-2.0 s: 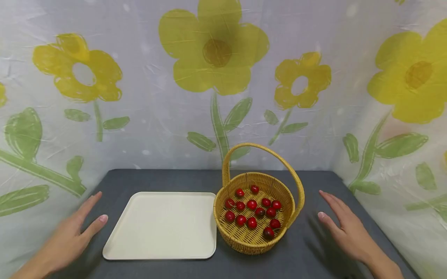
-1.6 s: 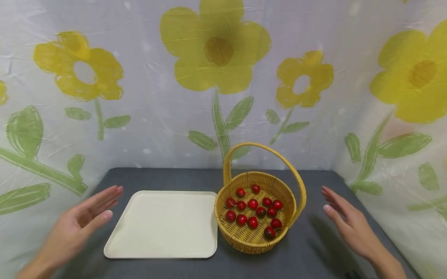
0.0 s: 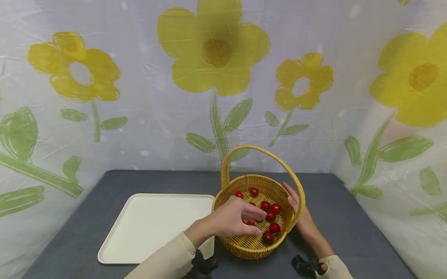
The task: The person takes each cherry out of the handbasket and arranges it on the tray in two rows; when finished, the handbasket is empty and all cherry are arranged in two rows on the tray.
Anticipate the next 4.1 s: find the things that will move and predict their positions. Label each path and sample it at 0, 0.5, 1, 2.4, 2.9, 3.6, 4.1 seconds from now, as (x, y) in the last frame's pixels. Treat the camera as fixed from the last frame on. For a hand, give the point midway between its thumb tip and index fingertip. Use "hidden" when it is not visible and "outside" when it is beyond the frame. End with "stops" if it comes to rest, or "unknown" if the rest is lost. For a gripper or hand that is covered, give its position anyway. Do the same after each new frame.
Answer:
red cherry: (268, 237) (268, 237) (269, 241) (265, 212) (195, 191) (188, 186) (204, 195)
left hand: (258, 223) (266, 233) (264, 240) (260, 212) (191, 192) (184, 187) (202, 196)

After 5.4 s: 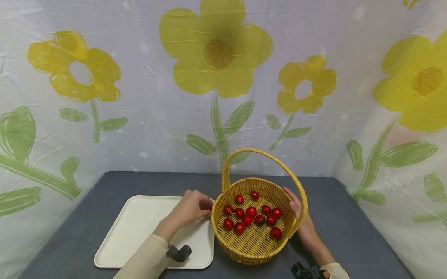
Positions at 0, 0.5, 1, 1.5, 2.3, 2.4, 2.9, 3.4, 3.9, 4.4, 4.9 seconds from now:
left hand: (208, 209) (205, 207) (200, 205) (230, 213) (274, 230) (273, 233) (269, 235) (269, 233) (268, 240) (270, 238) (272, 227)

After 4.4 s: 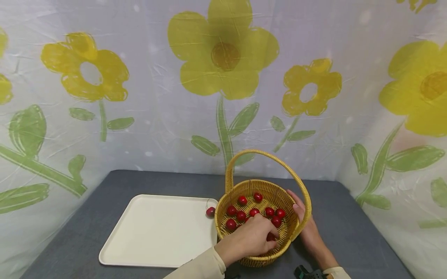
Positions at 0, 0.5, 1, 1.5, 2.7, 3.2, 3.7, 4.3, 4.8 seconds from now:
red cherry: (272, 237) (277, 232) (281, 226) (269, 214) (182, 212) (198, 214) stops
left hand: (273, 240) (275, 229) (280, 227) (265, 214) (180, 211) (196, 212) (198, 210) (198, 209) (201, 200)

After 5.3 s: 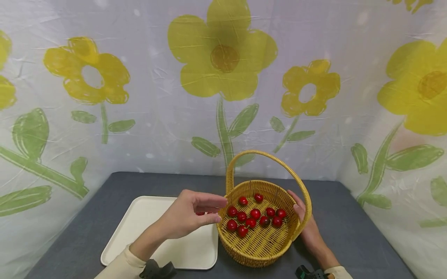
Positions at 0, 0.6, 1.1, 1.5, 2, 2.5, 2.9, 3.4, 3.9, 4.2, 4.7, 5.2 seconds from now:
red cherry: (242, 232) (242, 232) (247, 234) (259, 240) (262, 243) (269, 227) (256, 224) (206, 228) (161, 219) (163, 209) (185, 205) (191, 212)
left hand: (220, 210) (242, 228) (247, 232) (256, 241) (258, 242) (264, 225) (251, 222) (204, 225) (158, 219) (161, 209) (184, 204) (188, 209)

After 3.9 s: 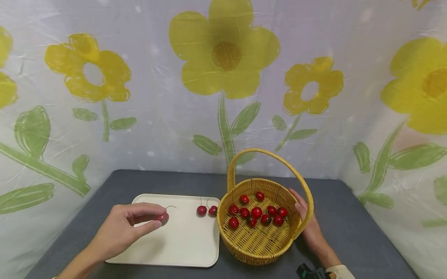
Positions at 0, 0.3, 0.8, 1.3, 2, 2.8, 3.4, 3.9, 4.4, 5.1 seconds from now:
red cherry: (163, 218) (164, 207) (187, 203) (192, 210) stops
red cherry: (251, 221) (251, 221) (251, 221) (251, 221) (251, 221) (251, 221) (251, 221) (254, 230) (256, 238) (262, 229)
left hand: (160, 217) (163, 207) (185, 202) (189, 207) (190, 203) (224, 201) (253, 216) (252, 228) (253, 239) (258, 227)

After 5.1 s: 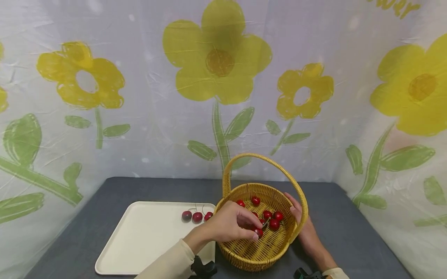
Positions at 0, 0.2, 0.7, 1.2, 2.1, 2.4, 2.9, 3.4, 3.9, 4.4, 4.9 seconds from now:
red cherry: (258, 233) (256, 231) (228, 232) (169, 247) (163, 216) (174, 214) stops
left hand: (254, 232) (252, 230) (221, 233) (166, 242) (162, 216) (172, 212) (174, 213) (176, 212) (175, 205) (201, 214) (235, 224)

